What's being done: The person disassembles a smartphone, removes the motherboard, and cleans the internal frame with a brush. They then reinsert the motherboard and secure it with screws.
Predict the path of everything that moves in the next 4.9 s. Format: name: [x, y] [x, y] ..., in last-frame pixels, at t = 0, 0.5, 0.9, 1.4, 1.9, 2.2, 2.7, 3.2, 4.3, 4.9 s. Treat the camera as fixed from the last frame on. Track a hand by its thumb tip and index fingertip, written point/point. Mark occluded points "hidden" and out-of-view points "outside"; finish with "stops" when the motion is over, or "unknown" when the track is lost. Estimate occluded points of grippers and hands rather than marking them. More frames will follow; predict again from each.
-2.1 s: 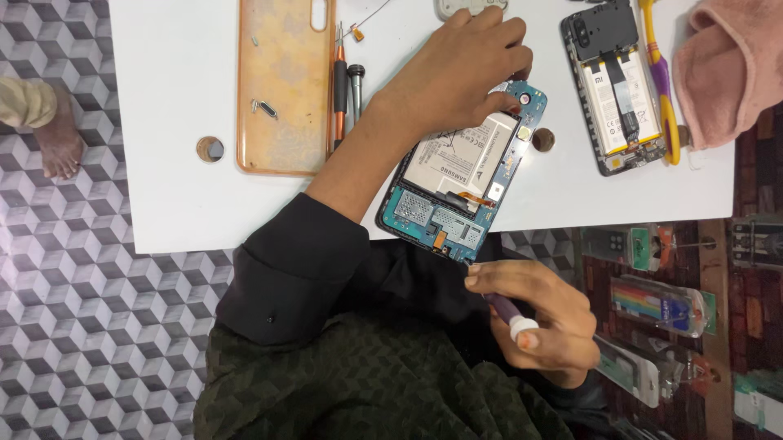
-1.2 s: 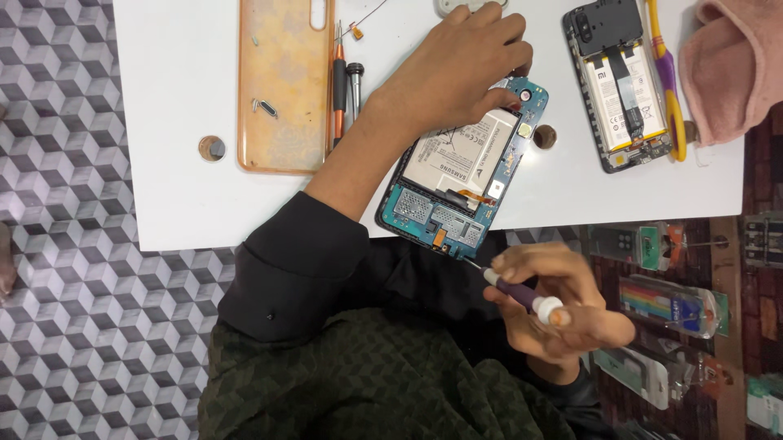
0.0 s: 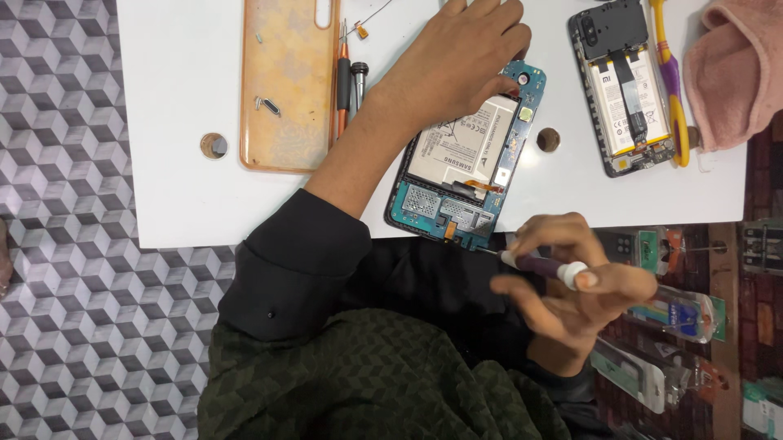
purple and white screwdriver: [537, 265] [538, 262] [531, 259] [528, 256] [538, 250] [533, 248] [536, 242] [528, 245] [530, 238] [533, 245]
opened Samsung device with white battery: [464, 144] [463, 142] [463, 141] [464, 138] [463, 132] [461, 130] [460, 129] [461, 128] [458, 127] [455, 131]
teal C-shaped motherboard: [508, 161] [508, 158] [509, 157] [509, 155] [508, 147] [506, 144] stops
left hand: [514, 91]/[510, 49] [516, 88]/[509, 52] [514, 95]/[506, 56] [515, 87]/[511, 47] [513, 77]/[506, 39] [509, 77]/[502, 44] [509, 74]/[500, 46] [514, 81]/[505, 40] [511, 86]/[511, 43] [481, 194]/[539, 91]
right hand: [496, 283]/[584, 267] [508, 255]/[586, 267] [512, 262]/[581, 267] [523, 264]/[563, 259] [515, 248]/[592, 250] [502, 254]/[584, 252] [527, 248]/[573, 242] [498, 245]/[579, 240] [515, 243]/[582, 236] [491, 261]/[569, 244]

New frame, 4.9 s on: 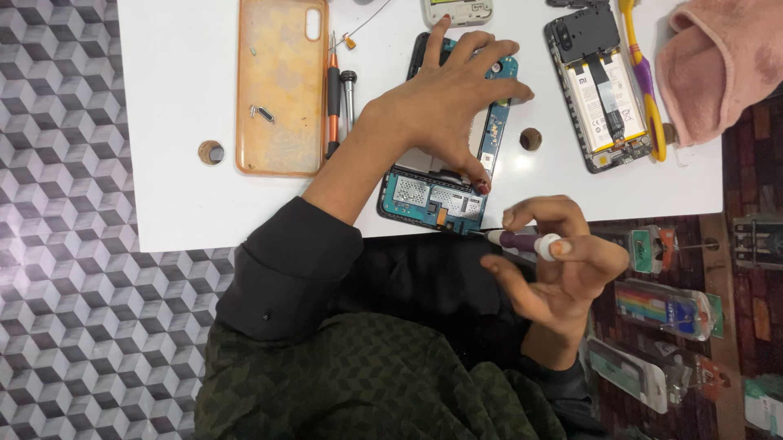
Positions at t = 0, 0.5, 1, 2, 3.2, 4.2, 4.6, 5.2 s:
purple and white screwdriver: [522, 242] [522, 234] [511, 231] [496, 207] [474, 196] [477, 196] [476, 195] [439, 90]
opened Samsung device with white battery: [445, 137] [446, 136] [448, 135] [448, 134] [448, 133] [446, 133] [449, 131] [429, 141]
left hand: [473, 197]/[525, 96] [473, 190]/[523, 99] [482, 178]/[521, 95] [471, 184]/[522, 96] [472, 181]/[522, 95] [470, 181]/[518, 95] [472, 179]/[520, 96] [498, 140]/[521, 90]
right hand: [483, 260]/[556, 239] [494, 235]/[564, 225] [500, 234]/[544, 220] [481, 238]/[478, 222] [486, 229]/[482, 219] [488, 238]/[479, 212] [491, 232]/[480, 207] [452, 163]/[439, 126]

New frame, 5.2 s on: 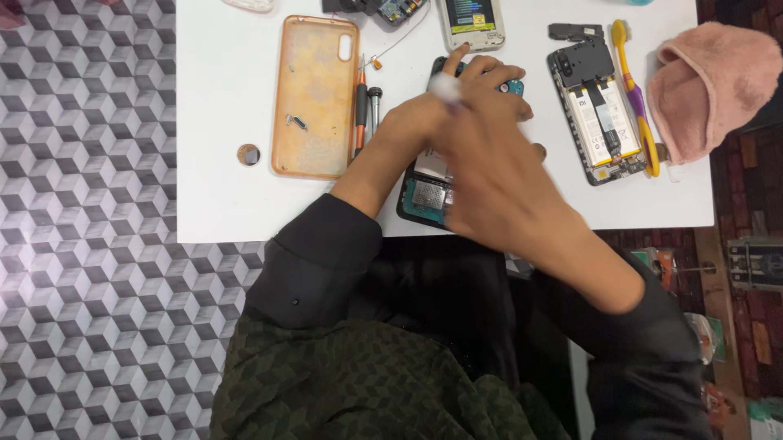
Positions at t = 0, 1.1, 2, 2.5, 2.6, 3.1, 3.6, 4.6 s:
purple and white screwdriver: [454, 108] [491, 130] [489, 205] [485, 204] [483, 203] [478, 201] [477, 201] [458, 203]
opened Samsung device with white battery: [438, 159] [464, 157] [468, 150] stops
teal C-shaped motherboard: hidden [495, 203] [505, 156] stops
left hand: [503, 159]/[525, 115] [503, 155]/[527, 101] [525, 146]/[521, 102] stops
right hand: [463, 174]/[453, 138] [476, 159]/[497, 105] [464, 204]/[521, 193] [459, 205]/[517, 195] [458, 206]/[514, 192] [453, 205]/[509, 192] [450, 204]/[504, 191] [432, 212]/[479, 192]

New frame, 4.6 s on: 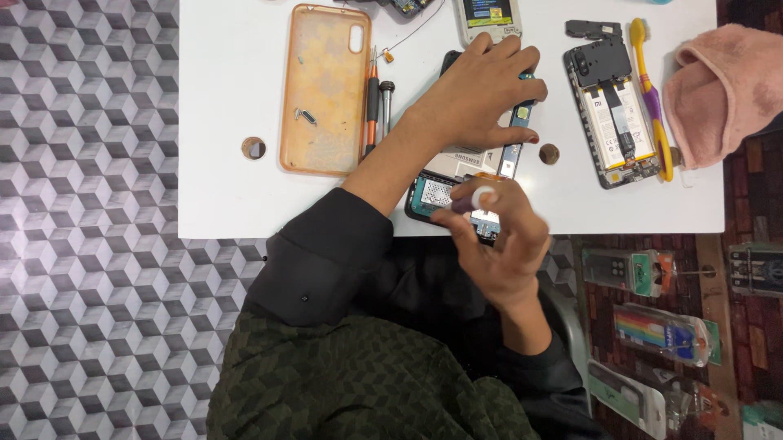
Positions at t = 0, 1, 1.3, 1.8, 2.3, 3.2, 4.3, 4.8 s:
purple and white screwdriver: [466, 203] [459, 215] [454, 215] [460, 207] [467, 205] [467, 205] [496, 193] [464, 196]
left hand: [533, 143]/[532, 100] [531, 140]/[531, 99] [530, 138]/[530, 99] [533, 133]/[531, 96] [533, 132]/[530, 96] [526, 126]/[521, 93] [530, 123]/[527, 82] [531, 118]/[523, 85]
right hand: [438, 211]/[489, 193] [441, 215]/[478, 201] [439, 224]/[473, 206] [454, 213]/[490, 194] [469, 215]/[506, 190] [473, 212]/[504, 194] [483, 216]/[462, 197] [446, 229]/[441, 187]

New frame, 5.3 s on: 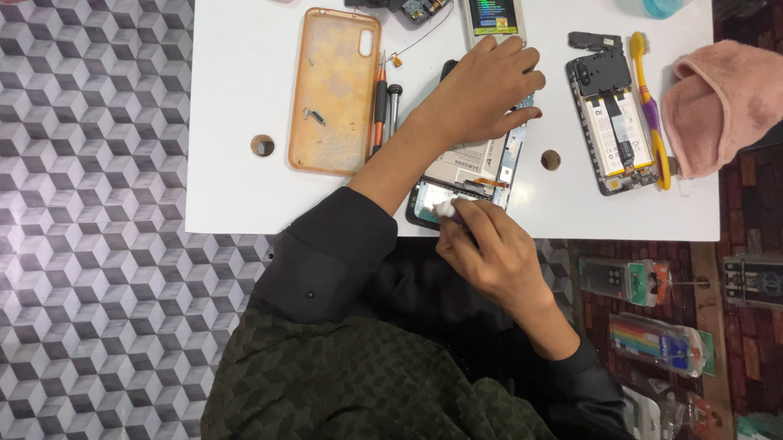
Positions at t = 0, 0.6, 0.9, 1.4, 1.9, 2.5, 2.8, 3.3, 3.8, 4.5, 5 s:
purple and white screwdriver: [456, 218] [461, 205] [445, 199] [437, 188] [442, 188] [337, 77] [344, 77] [528, 217] [528, 220] [532, 210] [561, 237]
teal C-shaped motherboard: [510, 156] [510, 156] [511, 156] [511, 157] [512, 156] [514, 155] [517, 155] [509, 160] [508, 157] [519, 128] [586, 130]
left hand: [534, 115]/[530, 88] [525, 104]/[525, 86] [527, 103]/[527, 86] [526, 103]/[528, 85] [528, 104]/[531, 84] [527, 104]/[529, 86] [530, 102]/[531, 84] [520, 85]/[517, 73] [515, 71]/[513, 65] [492, 16]/[496, 9] [508, 21]/[519, 6]
right hand: [451, 224]/[453, 220] [444, 227]/[448, 216] [443, 231]/[445, 217] [442, 228]/[441, 207] [450, 223]/[446, 206] [340, 111]/[343, 99] [357, 116]/[348, 105] [477, 254]/[495, 208] [470, 252]/[502, 196] [457, 242]/[492, 192] [576, 216]/[566, 216]

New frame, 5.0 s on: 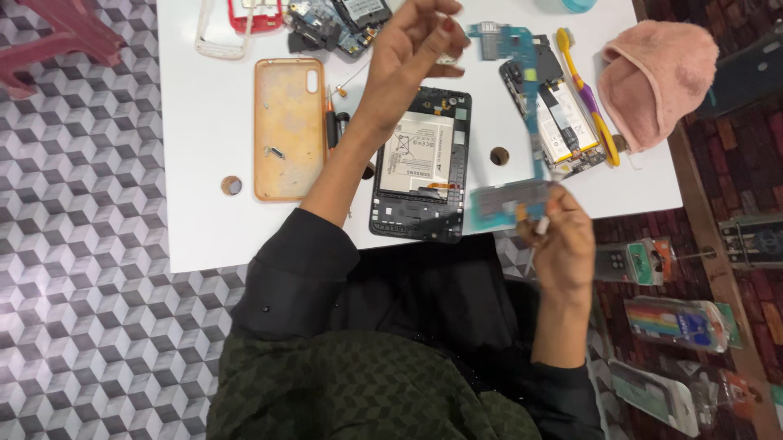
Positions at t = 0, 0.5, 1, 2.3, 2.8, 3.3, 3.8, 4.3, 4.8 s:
purple and white screwdriver: [542, 227] [585, 171] [580, 172] [497, 68] [474, 76] stops
teal C-shaped motherboard: [533, 122] [567, 94] [557, 95] [540, 68] stops
yellow and purple toothbrush: [587, 98] [587, 98] [587, 98] [587, 98] [587, 98] [586, 91] [493, 252] [442, 291] [432, 278]
left hand: [443, 38]/[452, 24] [447, 66]/[448, 62] [428, 43]/[428, 38] [432, 89]/[421, 83] [434, 86]/[426, 78] [435, 87]/[427, 79] [436, 87]/[428, 78] [433, 87]/[423, 79] [427, 85]/[416, 80]
right hand: [552, 204]/[543, 206] [585, 163]/[575, 168] [569, 152]/[562, 163] [502, 105]/[483, 80] [542, 95]/[552, 74] [600, 107]/[605, 107] [523, 280]/[519, 248] [448, 325]/[443, 288] [442, 312]/[439, 271]

